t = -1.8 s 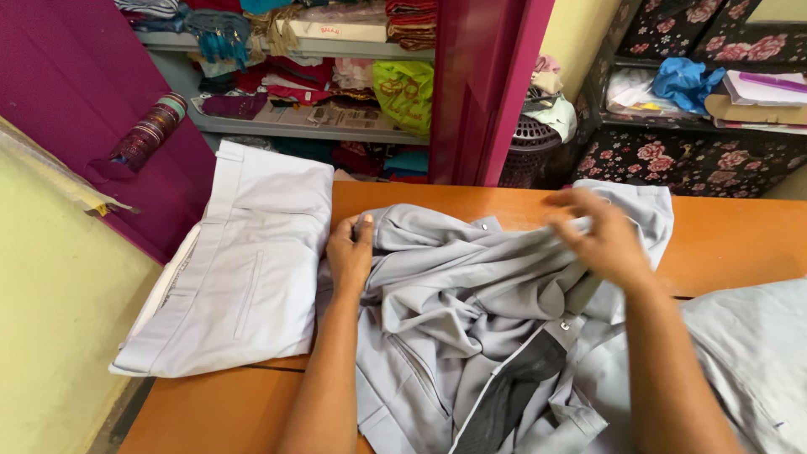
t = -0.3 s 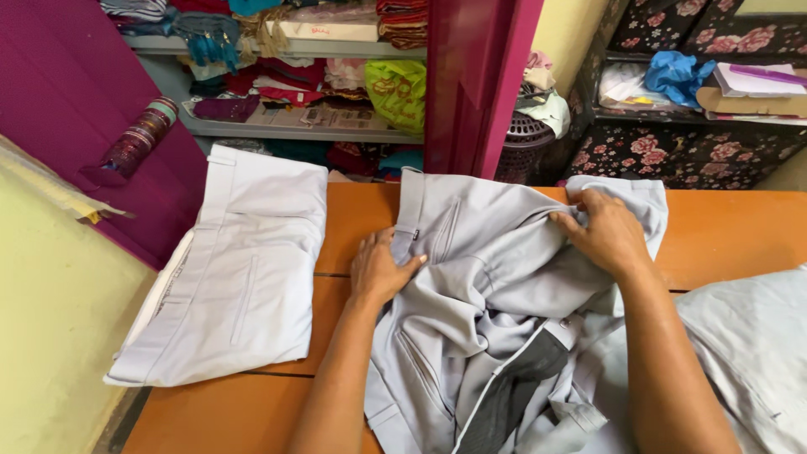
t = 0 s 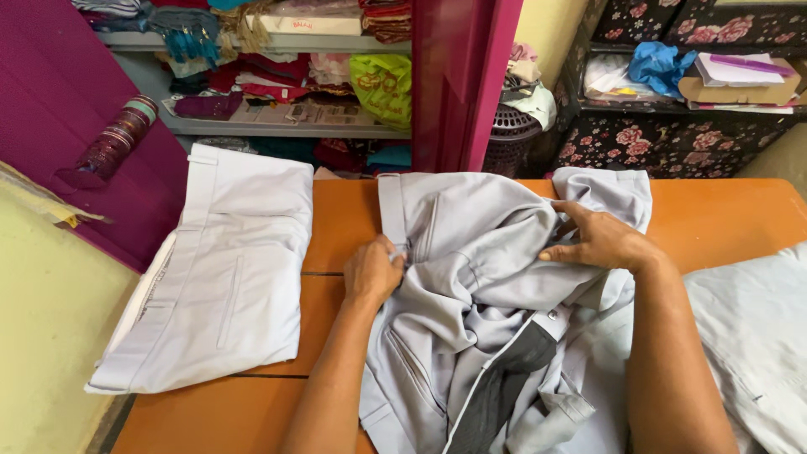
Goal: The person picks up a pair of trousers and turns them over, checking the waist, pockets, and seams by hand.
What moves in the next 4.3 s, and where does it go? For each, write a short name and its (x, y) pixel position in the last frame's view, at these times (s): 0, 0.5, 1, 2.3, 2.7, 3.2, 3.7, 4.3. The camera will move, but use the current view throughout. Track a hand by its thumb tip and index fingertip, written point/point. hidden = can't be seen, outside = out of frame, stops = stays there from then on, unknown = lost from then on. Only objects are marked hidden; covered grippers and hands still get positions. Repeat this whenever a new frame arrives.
crumpled light grey trousers: (485, 300) (485, 297) (496, 281) (504, 278) (498, 286) (497, 284) (504, 290) (504, 288)
left hand: (404, 256)/(388, 250) (374, 229)/(349, 225) (411, 234)/(372, 200) (422, 245)/(417, 228) (517, 309)/(499, 277) (498, 366)/(507, 362) (458, 332)/(464, 329) (494, 316)/(496, 308)
right hand: (545, 257)/(555, 204) (553, 265)/(552, 256) (614, 179)/(627, 183) (566, 211)/(564, 204) (528, 277)/(529, 262) (524, 270)/(522, 256) (556, 266)/(558, 260) (515, 313)/(507, 302)

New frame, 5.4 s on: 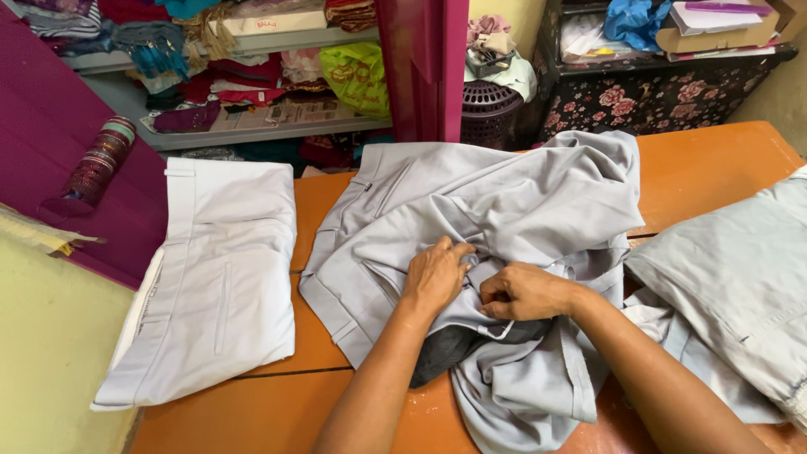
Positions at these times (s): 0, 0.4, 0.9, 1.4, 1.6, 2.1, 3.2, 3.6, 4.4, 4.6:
crumpled light grey trousers: (479, 259) (479, 255) (474, 250) (478, 246) (477, 247) (479, 239) stops
left hand: (470, 267)/(471, 251) (454, 244)/(454, 234) (390, 216)/(386, 212) (455, 245)/(451, 237) (424, 227)/(420, 223) (379, 223)/(375, 215) (463, 251)/(454, 233) (441, 236)/(441, 226) (449, 235)/(446, 216) (476, 256)/(477, 239)
right hand: (486, 312)/(499, 310) (492, 251)/(492, 230) (522, 238)/(519, 225) (494, 249)/(490, 225) (511, 235)/(501, 222) (593, 196)/(584, 188) (502, 254)/(497, 232) (530, 222)/(529, 217) (555, 217)/(553, 205) (542, 220)/(532, 205)

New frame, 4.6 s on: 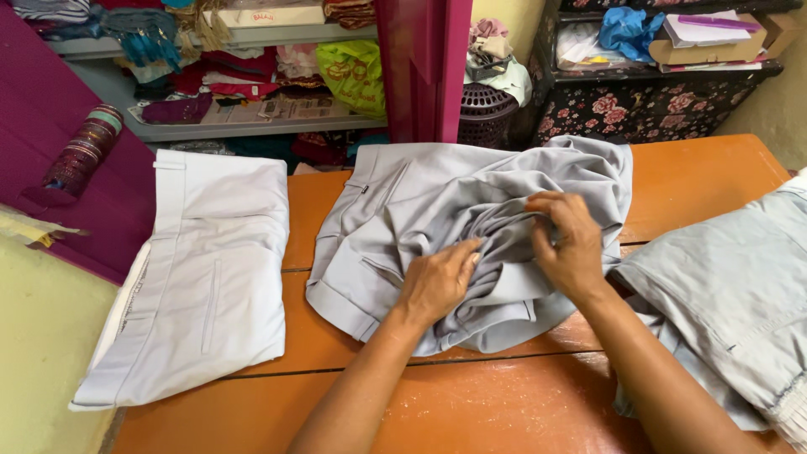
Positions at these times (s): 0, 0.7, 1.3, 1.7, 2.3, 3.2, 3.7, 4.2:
left hand: (473, 256)/(475, 239) (477, 257)/(470, 247) (447, 225)/(442, 225) (413, 217)/(410, 218) (472, 273)/(493, 249) (468, 249)/(465, 240) (423, 222)/(418, 214) (492, 266)/(496, 256)
right hand: (540, 222)/(531, 206) (501, 255)/(500, 246) (545, 208)/(550, 211) (591, 187)/(589, 192) (530, 226)/(521, 218) (507, 243)/(509, 238) (551, 204)/(550, 203) (533, 215)/(531, 216)

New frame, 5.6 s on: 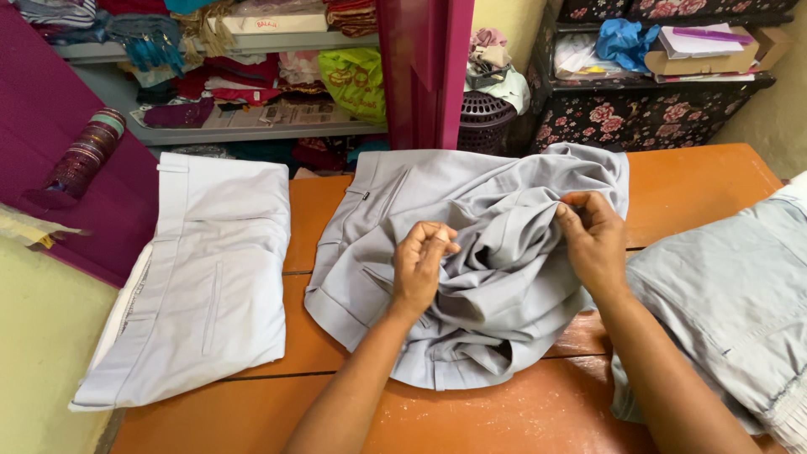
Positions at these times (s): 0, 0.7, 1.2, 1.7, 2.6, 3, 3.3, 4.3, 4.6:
left hand: (445, 234)/(448, 241) (429, 230)/(436, 247) (459, 243)/(458, 225) (451, 269)/(449, 240) (491, 285)/(494, 253) (491, 299)/(473, 236) (488, 290)/(482, 262) (465, 276)/(460, 273) (453, 273)/(445, 271)
right hand: (555, 207)/(559, 203) (500, 265)/(499, 250) (493, 261)/(497, 260) (558, 222)/(554, 232) (569, 206)/(563, 210) (490, 263)/(480, 240) (509, 256)/(496, 234) (559, 220)/(557, 218) (566, 222)/(562, 217)

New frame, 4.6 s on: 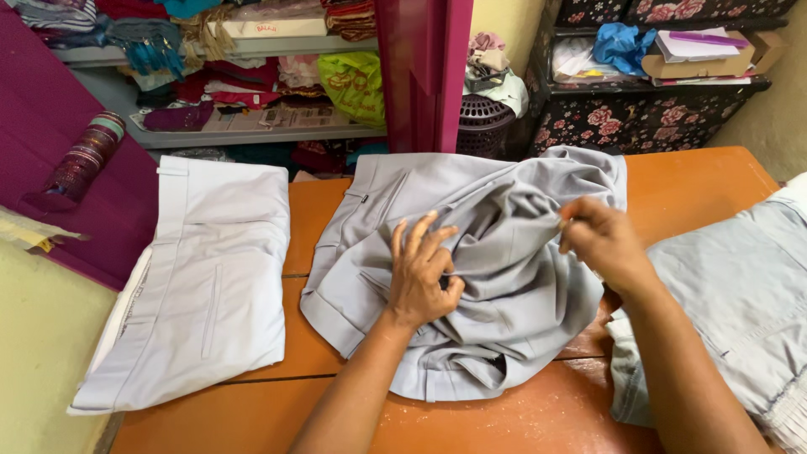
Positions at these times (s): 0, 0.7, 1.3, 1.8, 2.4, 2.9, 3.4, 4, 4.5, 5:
left hand: (452, 275)/(444, 273) (479, 270)/(476, 263) (467, 270)/(470, 239) (436, 244)/(440, 240) (446, 259)/(450, 250) (439, 247)/(442, 244) (445, 247)/(439, 239) (493, 285)/(468, 281) (454, 250)/(458, 246) (454, 249)/(453, 257)
right hand: (565, 224)/(561, 219) (531, 239)/(521, 229) (514, 261)/(516, 257) (606, 199)/(606, 196) (529, 265)/(526, 253) (548, 235)/(547, 226) (508, 298)/(504, 286) (509, 300)/(478, 248) (515, 275)/(514, 240) (554, 235)/(548, 235)

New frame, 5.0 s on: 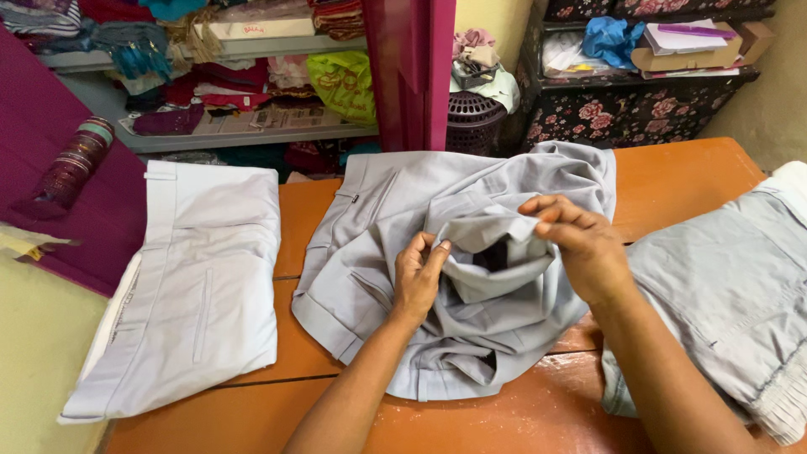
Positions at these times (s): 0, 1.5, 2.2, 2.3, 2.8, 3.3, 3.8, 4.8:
left hand: (447, 246)/(446, 254) (472, 280)/(474, 278) (486, 288)/(438, 225) (485, 289)/(442, 226) (482, 263)/(465, 241) (470, 256)/(466, 261) (485, 266)/(480, 274) (441, 254)/(442, 241)
right hand: (544, 230)/(539, 230) (502, 289)/(504, 244) (628, 197)/(623, 188) (640, 200)/(624, 193) (515, 291)/(519, 260) (534, 266)/(526, 253) (533, 264)/(531, 234) (559, 253)/(561, 235)

